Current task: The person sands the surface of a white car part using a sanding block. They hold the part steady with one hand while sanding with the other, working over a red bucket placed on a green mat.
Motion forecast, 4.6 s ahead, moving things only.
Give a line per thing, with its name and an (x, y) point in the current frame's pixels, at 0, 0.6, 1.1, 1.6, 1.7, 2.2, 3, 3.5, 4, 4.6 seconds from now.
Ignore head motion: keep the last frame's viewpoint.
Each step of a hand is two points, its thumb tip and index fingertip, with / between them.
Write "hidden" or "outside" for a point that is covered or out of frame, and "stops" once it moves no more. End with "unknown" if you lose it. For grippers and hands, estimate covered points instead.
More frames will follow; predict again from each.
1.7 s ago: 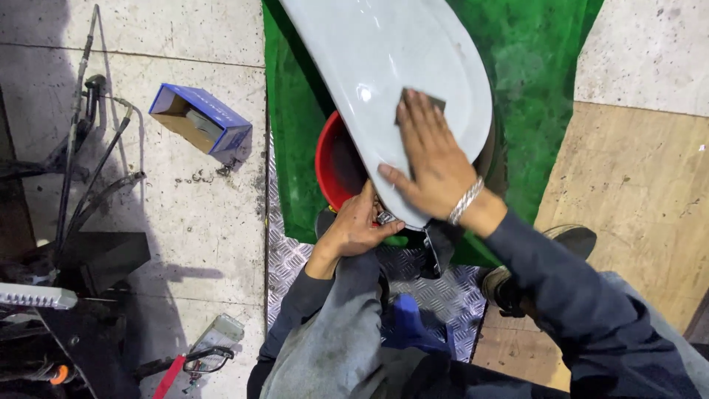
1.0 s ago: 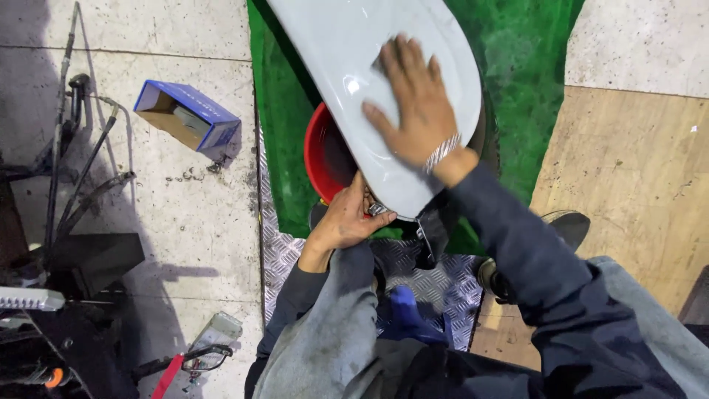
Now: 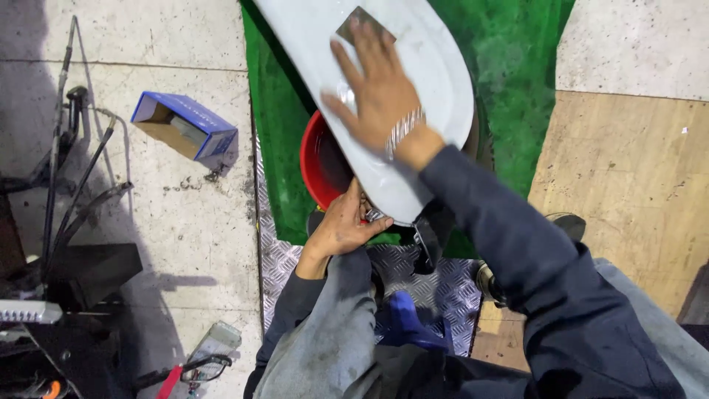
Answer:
small dark grey sanding block: (366, 31) (366, 97) (400, 20) (405, 98) (405, 92) (426, 4) (442, 70) (448, 72) (447, 155) hidden
left hand: (387, 225)/(374, 169) (390, 229)/(373, 175) (393, 229)/(375, 189) (394, 227)/(378, 187) (394, 227)/(377, 187) (388, 230)/(373, 169) (393, 232)/(376, 181) (389, 228)/(369, 185) (388, 232)/(372, 188) (392, 243)/(378, 205)
right hand: (324, 93)/(334, 37) (349, 154)/(356, 96) (375, 48)/(397, 11) (383, 154)/(392, 98) (382, 145)/(393, 90) (407, 29)/outside (415, 108)/(430, 62) (428, 100)/(439, 62) (398, 179)/(436, 145) (412, 177)/(451, 154)

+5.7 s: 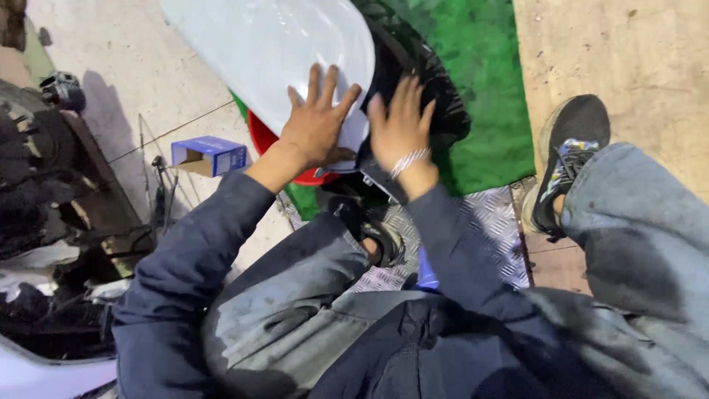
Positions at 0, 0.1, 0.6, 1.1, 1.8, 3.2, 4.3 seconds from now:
left hand: (346, 155)/(357, 85) (344, 140)/(358, 78) (348, 150)/(347, 70) (350, 161)/(342, 66) (345, 161)/(354, 136) (317, 195)/(328, 158) (318, 187)/(329, 158)
right hand: (372, 107)/(406, 83) (349, 135)/(391, 104) (351, 124)/(376, 85) (367, 87)/(389, 56) (351, 135)/(366, 98) (371, 137)/(398, 107) (397, 129)/(421, 106)

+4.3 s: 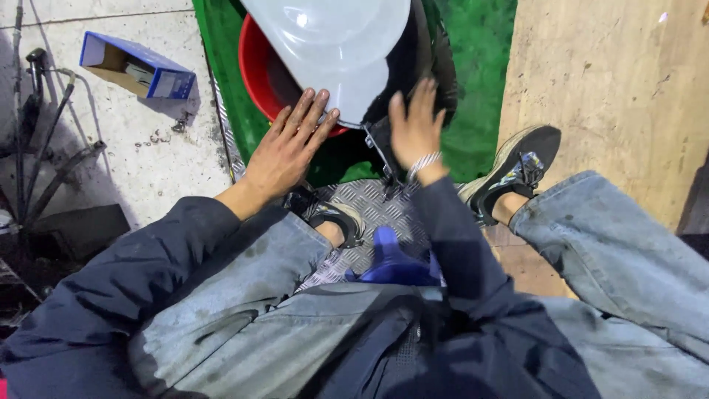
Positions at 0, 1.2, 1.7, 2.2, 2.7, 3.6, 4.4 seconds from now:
small dark grey sanding block: hidden (440, 60) (432, 34) (433, 35) (422, 46) (415, 23) (405, 62)
right hand: (398, 97)/(422, 81) (416, 71)/(440, 54) (417, 50)/(429, 34) (423, 44)/(426, 33) (403, 61)/(416, 46) (381, 45)/(408, 19) (365, 96)/(396, 64)

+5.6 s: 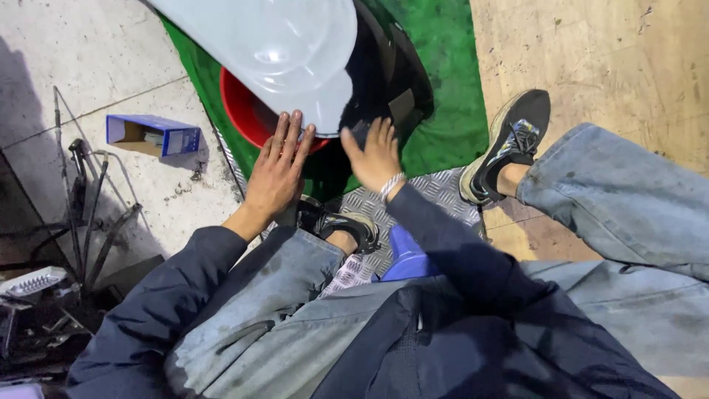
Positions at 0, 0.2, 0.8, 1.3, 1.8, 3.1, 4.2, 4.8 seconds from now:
small dark grey sanding block: (401, 107) (407, 104) (359, 142) (373, 114) (362, 125) (405, 100) hidden (392, 125)
right hand: (343, 130)/(379, 121) (370, 109)/(407, 102) (327, 185)/(357, 146) (332, 147)/(369, 112) (319, 163)/(355, 128) (355, 130)/(389, 119) (400, 89)/(423, 109) (355, 140)/(388, 126)

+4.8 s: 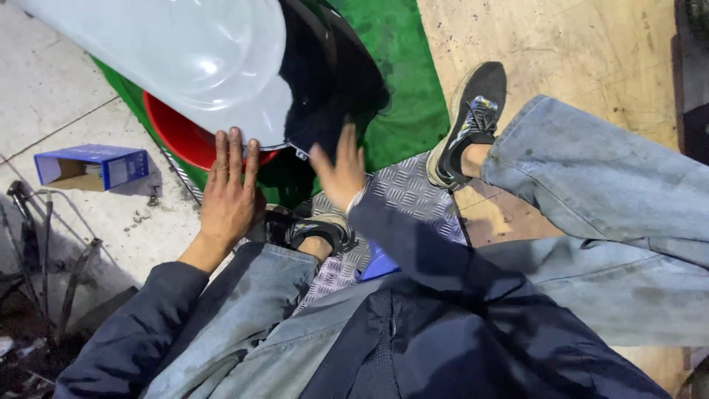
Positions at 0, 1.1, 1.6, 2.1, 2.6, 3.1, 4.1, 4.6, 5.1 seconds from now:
small dark grey sanding block: (348, 126) (344, 127) (319, 134) (312, 72) (331, 74) (349, 77) (370, 59) (338, 104) (334, 117)
right hand: (312, 148)/(345, 126) (317, 170)/(341, 130) (295, 187)/(317, 140) (294, 127)/(309, 79) (308, 16)/(312, 5) (320, 106)/(347, 73) (357, 83)/(355, 60) (323, 133)/(332, 105) (311, 155)/(328, 119)

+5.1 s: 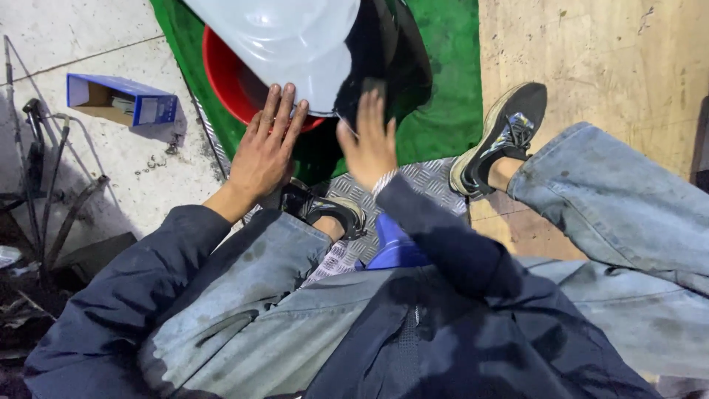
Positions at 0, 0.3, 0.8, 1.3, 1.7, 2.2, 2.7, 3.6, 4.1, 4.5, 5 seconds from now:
small dark grey sanding block: (373, 93) (358, 111) (383, 89) (403, 91) (398, 97) (378, 133) (389, 121) hidden hidden hidden hidden
right hand: (341, 126)/(364, 95) (321, 152)/(347, 116) (346, 118)/(372, 92) (362, 110)/(398, 93) (360, 125)/(394, 102) (341, 174)/(373, 140) (353, 142)/(388, 118) (414, 88)/(394, 88) (423, 70)/(435, 94) (399, 87)/(417, 101) (414, 66)/(439, 69)

